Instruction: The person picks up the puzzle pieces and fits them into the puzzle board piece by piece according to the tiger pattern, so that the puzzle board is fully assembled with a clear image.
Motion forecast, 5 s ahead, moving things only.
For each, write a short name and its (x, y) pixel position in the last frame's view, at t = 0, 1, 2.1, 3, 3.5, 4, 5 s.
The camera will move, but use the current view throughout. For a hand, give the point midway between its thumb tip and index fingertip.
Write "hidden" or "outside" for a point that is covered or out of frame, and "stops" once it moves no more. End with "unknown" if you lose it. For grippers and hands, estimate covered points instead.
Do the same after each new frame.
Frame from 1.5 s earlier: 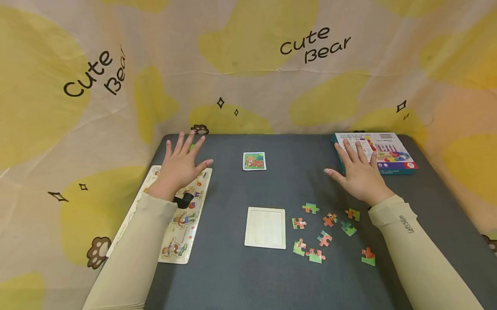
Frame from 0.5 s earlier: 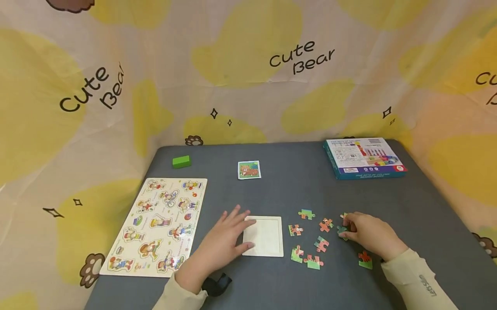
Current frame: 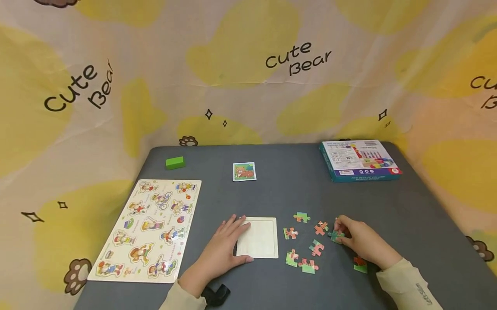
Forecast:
dark green corner puzzle piece: (336, 235) (265, 227) stops
light green and white corner puzzle piece: (292, 258) (292, 258) (292, 258) (291, 261) (280, 250) (251, 221) (243, 245)
right hand: (332, 237) (260, 225) (278, 237) (286, 265) (274, 254) (250, 222) (243, 250)

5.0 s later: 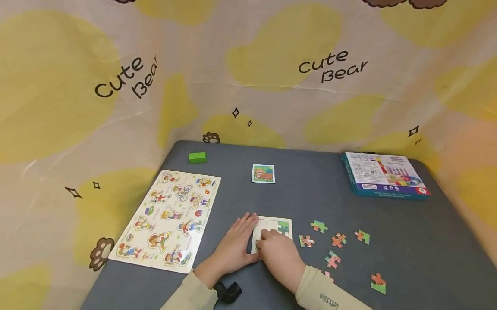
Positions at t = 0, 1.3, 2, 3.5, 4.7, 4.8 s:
green edge puzzle piece with orange tip: (319, 226) (315, 216) (276, 217) (274, 222) stops
right hand: (257, 251) (312, 218) (276, 214) (276, 237) (278, 233) (278, 232)

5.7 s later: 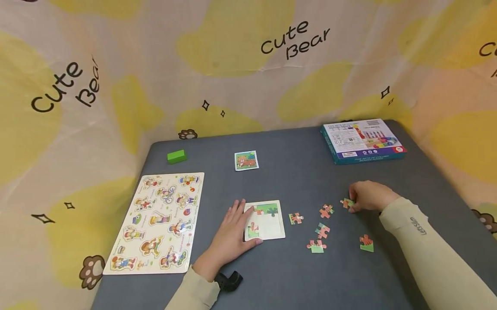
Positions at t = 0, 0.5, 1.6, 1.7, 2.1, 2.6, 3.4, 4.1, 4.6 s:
green corner puzzle piece with orange tab: (331, 191) (322, 184) (257, 198) (254, 199) (252, 199) (257, 202) (251, 207) stops

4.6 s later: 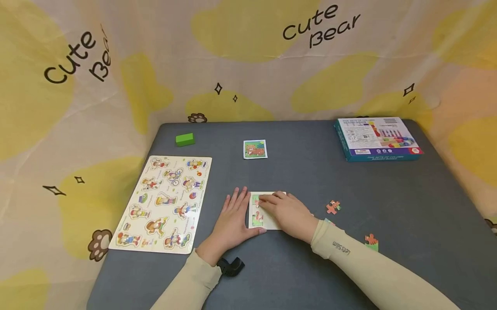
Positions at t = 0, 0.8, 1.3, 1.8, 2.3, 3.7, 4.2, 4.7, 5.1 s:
orange center puzzle piece: (333, 208) (333, 208) (333, 208) (333, 208) (330, 209) (268, 206) stops
right hand: (262, 209) (264, 209) (262, 208) (276, 203) (328, 211) (266, 204) (268, 211) stops

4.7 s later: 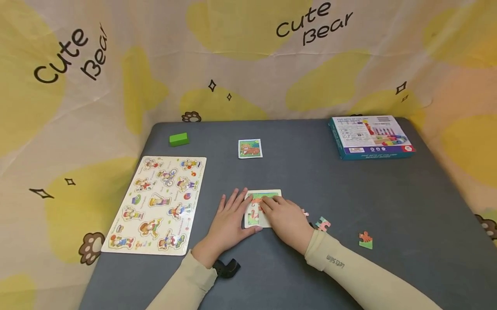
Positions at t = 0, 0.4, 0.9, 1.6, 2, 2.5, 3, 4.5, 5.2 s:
tiger face edge puzzle piece: (305, 214) (305, 214) (305, 214) (305, 214) (305, 214) (305, 214) (305, 214) (279, 206) (253, 207)
right hand: (262, 211) (260, 211) (261, 209) (259, 212) (260, 211) (261, 211) (261, 210) (277, 211) (249, 208)

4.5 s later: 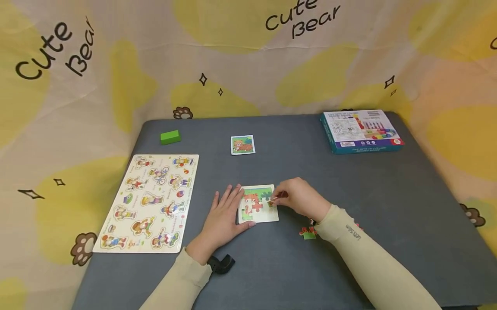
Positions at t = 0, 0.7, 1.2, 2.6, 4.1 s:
tiger face edge puzzle piece: (273, 201) (247, 203) stops
orange and teal edge puzzle piece: (316, 217) (316, 217) (316, 217) (316, 217) (267, 197)
right hand: (270, 206) (243, 204) (246, 213) (247, 209) (268, 198)

